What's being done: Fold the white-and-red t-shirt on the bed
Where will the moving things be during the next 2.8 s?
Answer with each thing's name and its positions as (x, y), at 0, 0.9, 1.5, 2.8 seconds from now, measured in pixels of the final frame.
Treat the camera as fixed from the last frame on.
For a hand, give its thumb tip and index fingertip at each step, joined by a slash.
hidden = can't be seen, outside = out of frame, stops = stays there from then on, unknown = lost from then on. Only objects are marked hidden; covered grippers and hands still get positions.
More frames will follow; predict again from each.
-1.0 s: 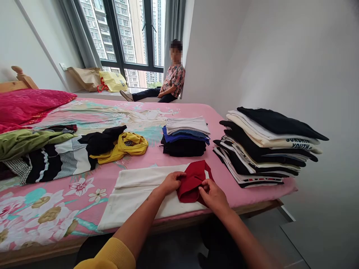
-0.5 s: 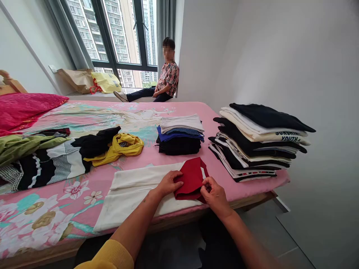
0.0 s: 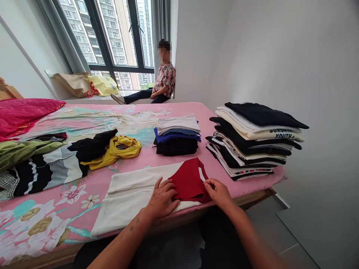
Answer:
left hand: (179, 201)/(180, 194) (191, 191)/(194, 190) (183, 193)/(189, 185) (182, 188)/(186, 187)
right hand: (205, 184)/(204, 184) (192, 156)/(192, 158) (193, 156)/(193, 158) (194, 156)/(195, 160)

